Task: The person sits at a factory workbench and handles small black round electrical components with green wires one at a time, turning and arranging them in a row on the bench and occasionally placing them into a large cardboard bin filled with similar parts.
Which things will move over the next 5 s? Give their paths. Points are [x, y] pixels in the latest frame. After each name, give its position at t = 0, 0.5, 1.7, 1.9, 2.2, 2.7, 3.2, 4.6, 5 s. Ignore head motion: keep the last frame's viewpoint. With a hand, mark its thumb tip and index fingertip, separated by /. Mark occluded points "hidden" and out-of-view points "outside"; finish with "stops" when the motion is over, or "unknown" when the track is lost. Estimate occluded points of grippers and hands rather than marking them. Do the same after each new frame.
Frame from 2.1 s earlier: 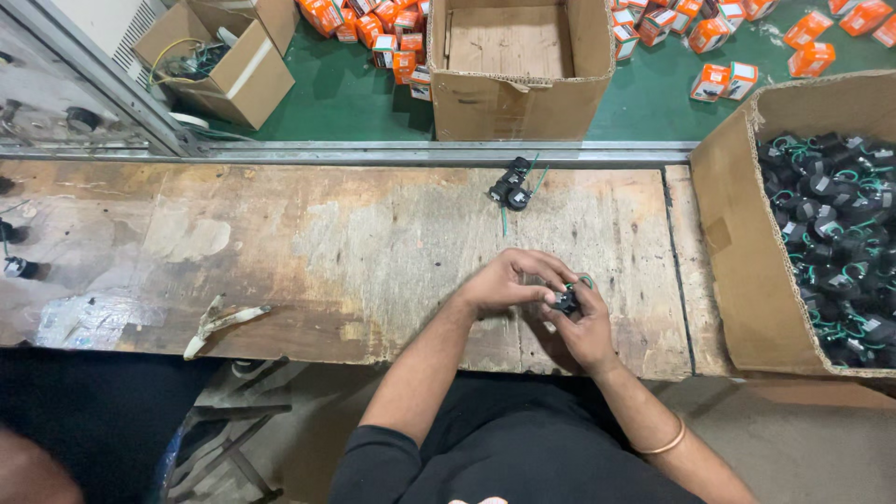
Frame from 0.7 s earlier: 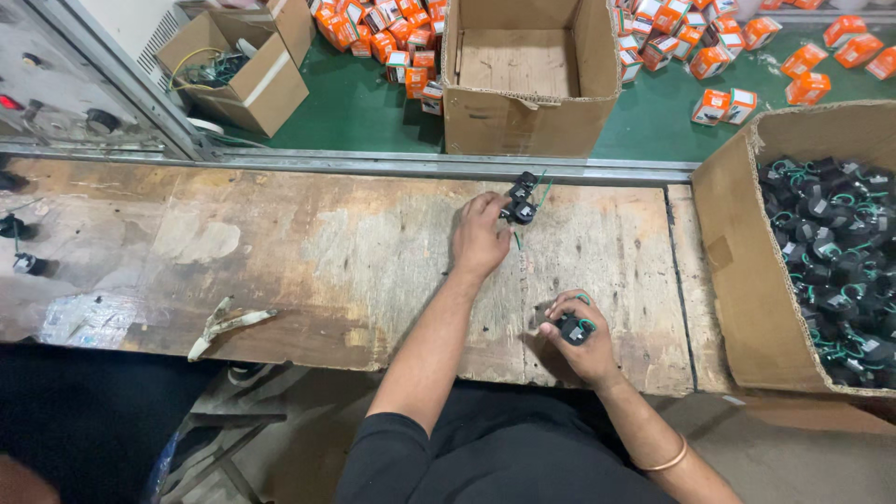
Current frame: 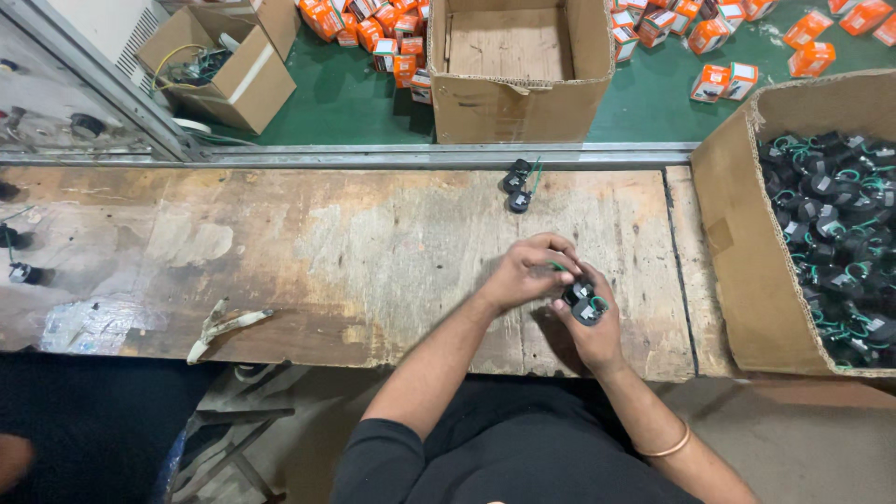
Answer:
black round component with green wire: [588, 311] [615, 326] [740, 360] [728, 365] [721, 355] [740, 344] [648, 386] [691, 500] outside
black round component with green wire: [577, 291] [592, 304] [724, 341] [712, 344] [703, 333] [722, 322] [631, 365] [667, 474] outside
black round component with green wire: [518, 202] [518, 202] [518, 202] [518, 202] [561, 206] [546, 213] [531, 276] [592, 424] [608, 446]
black round component with green wire: [514, 182] [514, 182] [514, 182] [514, 182] [514, 182] [514, 182] [514, 182] [514, 182] [487, 233]
left hand: [567, 277]/[570, 264] [591, 281]/[599, 278] [609, 241]/[590, 180] [604, 239]/[588, 182] [591, 230]/[580, 185] [580, 209]/[558, 174] [537, 273]/[541, 252] [467, 254]/[451, 253] [475, 250]/[468, 226]
right hand: [553, 299]/[573, 263] [575, 317]/[590, 292] [718, 360]/[702, 318] [706, 362]/[690, 319] [699, 354]/[678, 311] [720, 342]/[698, 306] [621, 377]/[614, 334] [633, 486]/[633, 418] outside/[647, 435]

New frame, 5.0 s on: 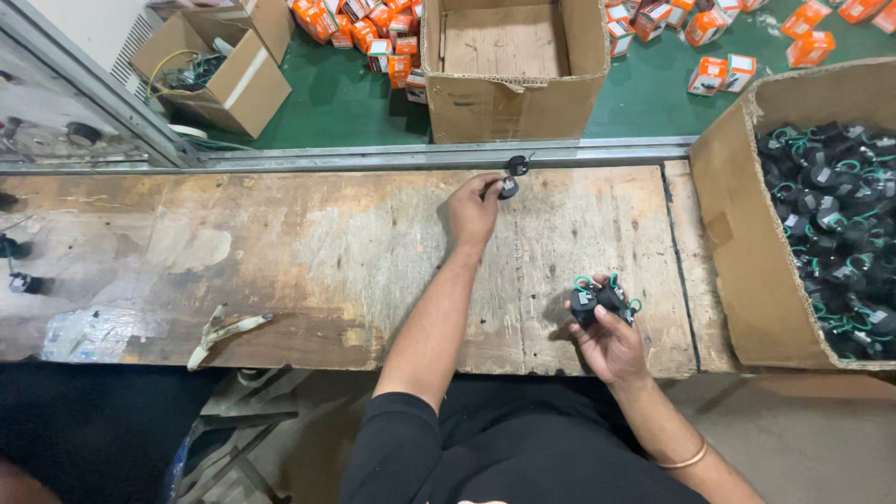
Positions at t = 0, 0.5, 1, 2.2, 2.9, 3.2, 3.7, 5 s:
black round component with green wire: [623, 314] [637, 287] [652, 282] [593, 283] [611, 288] [603, 288] [600, 290] outside
black round component with green wire: [609, 297] [629, 271] [642, 264] [580, 264] hidden hidden hidden outside
black round component with green wire: [584, 301] [603, 279] [622, 256] [553, 255] hidden hidden hidden hidden
black round component with green wire: [507, 186] [599, 283] [606, 277] [551, 282] [563, 280] [562, 283] hidden hidden
black round component with green wire: [518, 165] [518, 165] [518, 165] [481, 131] [582, 257] [581, 263] hidden hidden
left hand: [504, 175]/[500, 162] [602, 264]/[613, 254] [601, 265]/[607, 255] [509, 162]/[500, 112] [591, 233]/[597, 222] [586, 251]/[598, 241] [585, 273]/[578, 255] [516, 179]/[511, 148]
right hand: [598, 303]/[597, 268] [611, 277]/[622, 246] [616, 267]/[641, 234] [568, 268]/[577, 233] [594, 277]/[601, 232] [576, 272]/[597, 231] [559, 272]/[595, 217] outside

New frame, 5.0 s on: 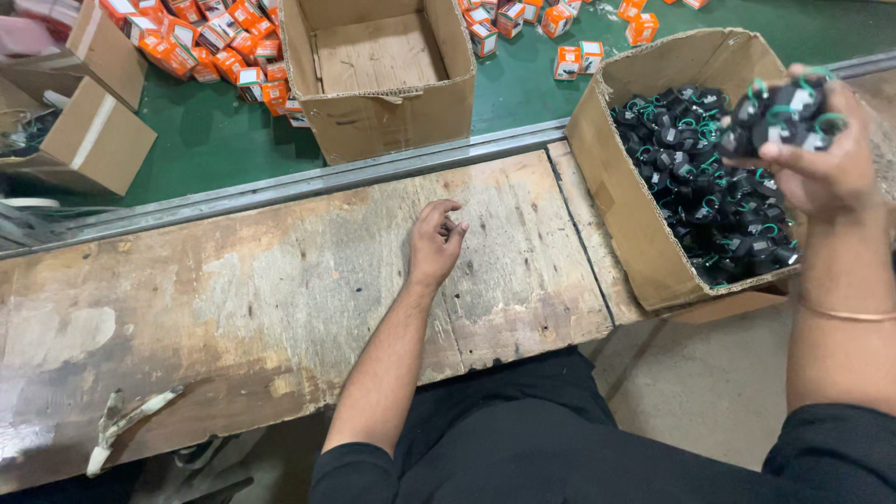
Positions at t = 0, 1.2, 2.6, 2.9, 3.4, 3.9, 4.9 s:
left hand: [468, 222]/[459, 204] [476, 245]/[471, 233] [238, 430]/[216, 450] [232, 447]/[221, 455] [176, 459]/[164, 470] [117, 493]/[118, 477] [159, 459]/[152, 475]
right hand: [752, 154]/[788, 81] [509, 358]/[499, 350] [431, 386]/[424, 381] [425, 374]/[418, 368] [423, 371]/[417, 364] [427, 365]/[420, 359] [452, 369]/[446, 363]

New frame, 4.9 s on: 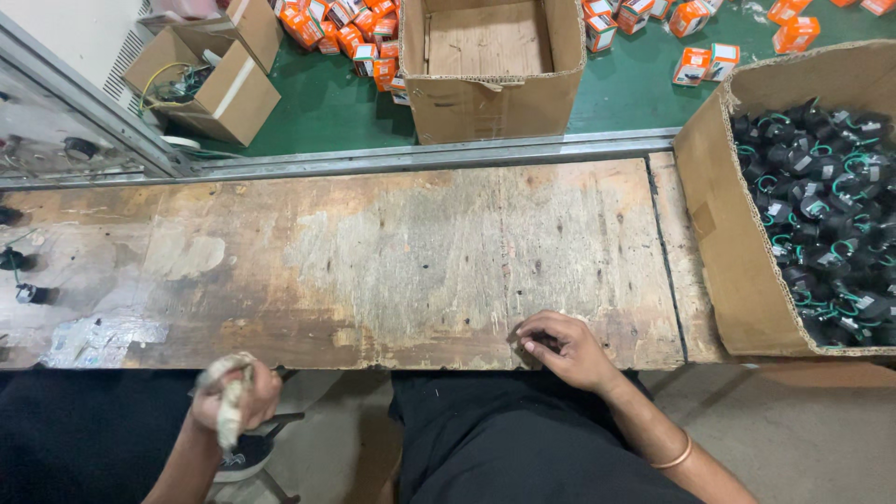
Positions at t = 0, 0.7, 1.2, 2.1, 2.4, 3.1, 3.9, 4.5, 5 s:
black round component with green wire: [29, 294] [29, 294] [29, 294] [29, 294] [29, 294] [29, 294] [29, 294] [29, 294] [459, 267]
left hand: [246, 352]/[239, 364] [104, 368]/[102, 360] [103, 328]/[96, 334] [307, 346]/[303, 340] [295, 316]/[319, 328] [427, 465]/[445, 432] [465, 475]/[459, 428] [493, 432]/[468, 403] [487, 266]/[495, 247]
right hand: [527, 344]/[522, 336] [520, 348]/[513, 339] [527, 353]/[522, 345] [537, 359]/[531, 351] [549, 354]/[542, 347] [584, 340]/[577, 331] [583, 312]/[574, 299] [625, 297]/[635, 253] [628, 303]/[633, 263]

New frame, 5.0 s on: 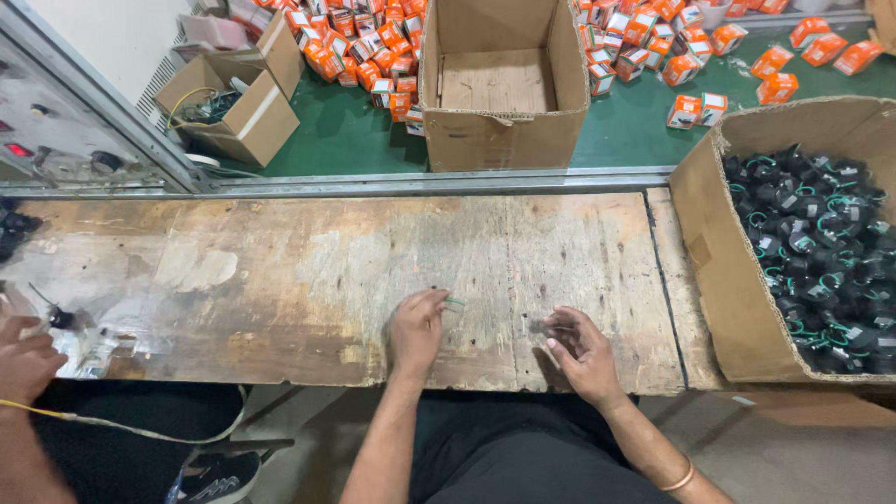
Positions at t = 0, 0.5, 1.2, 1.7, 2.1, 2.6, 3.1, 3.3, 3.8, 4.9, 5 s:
black round component with green wire: [427, 304] [550, 351] [537, 358] [551, 348] [551, 358] [550, 358] [548, 375] [553, 369] [560, 357] hidden hidden
black round component with green wire: [60, 318] [60, 318] [60, 318] [464, 276] [536, 351] [532, 349] [529, 367] [536, 366] [550, 351] hidden hidden
black round component with green wire: hidden hidden [429, 225] [429, 225] [429, 225] [429, 225] [429, 225] [429, 225] [429, 225] [551, 356] [552, 357]
left hand: [438, 306]/[444, 291] [540, 338]/[557, 329] [538, 340]/[525, 329] [479, 275]/[474, 258] [532, 332]/[542, 326] [546, 362]/[524, 337] [545, 368]/[519, 350] [546, 354]/[525, 342] [438, 266]/[399, 241] [530, 354]/[539, 350] [539, 364]/[535, 354]
right hand: [549, 341]/[555, 309] [534, 362]/[540, 338] [536, 369]/[537, 341] [543, 358]/[540, 328] [532, 363]/[535, 326] [540, 359]/[541, 311] [535, 379]/[536, 322] [536, 374]/[546, 316] [545, 353]/[538, 334] [538, 367]/[542, 343] [539, 368]/[542, 343]

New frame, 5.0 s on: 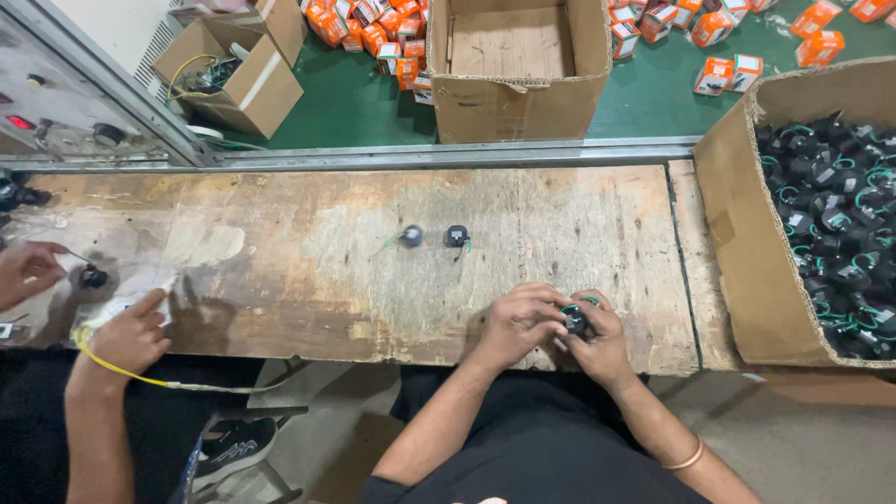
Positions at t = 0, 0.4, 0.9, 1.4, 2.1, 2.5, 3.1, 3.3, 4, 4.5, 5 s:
black round component with green wire: [573, 319] [573, 330] [575, 336] [584, 339] [578, 342] [606, 313] [600, 318] [598, 314] [596, 324] [595, 333] [595, 332]
black round component with green wire: [412, 235] [412, 235] [456, 246] [576, 339] [572, 348] [590, 305] [574, 316] [579, 314] [582, 316] [576, 325] [583, 327]
black round component with green wire: hidden hidden [96, 279] [96, 279] [96, 279] [396, 338] [387, 328] [384, 325] [563, 334] [556, 336] [554, 336]
black round component with green wire: hidden hidden hidden hidden [103, 280] [103, 280] [103, 280] [103, 280] [103, 280] [103, 280] [440, 237]
left hand: [558, 327]/[555, 316] [515, 291]/[505, 286] [444, 228]/[438, 210] [552, 304]/[558, 301] [546, 322]/[527, 312] [434, 314]/[408, 313] [413, 348]/[394, 339] [373, 309]/[385, 311] [569, 320]/[568, 299] [554, 330]/[541, 318] [442, 247]/[435, 220]
right hand: [557, 331]/[561, 307] [552, 339]/[565, 320] [545, 342]/[556, 328] [550, 345]/[557, 309] [548, 347]/[557, 317] [591, 320]/[587, 292] [581, 323]/[580, 296] [584, 318]/[578, 290] [574, 325]/[564, 291] [570, 330]/[563, 299] [566, 335]/[559, 298]

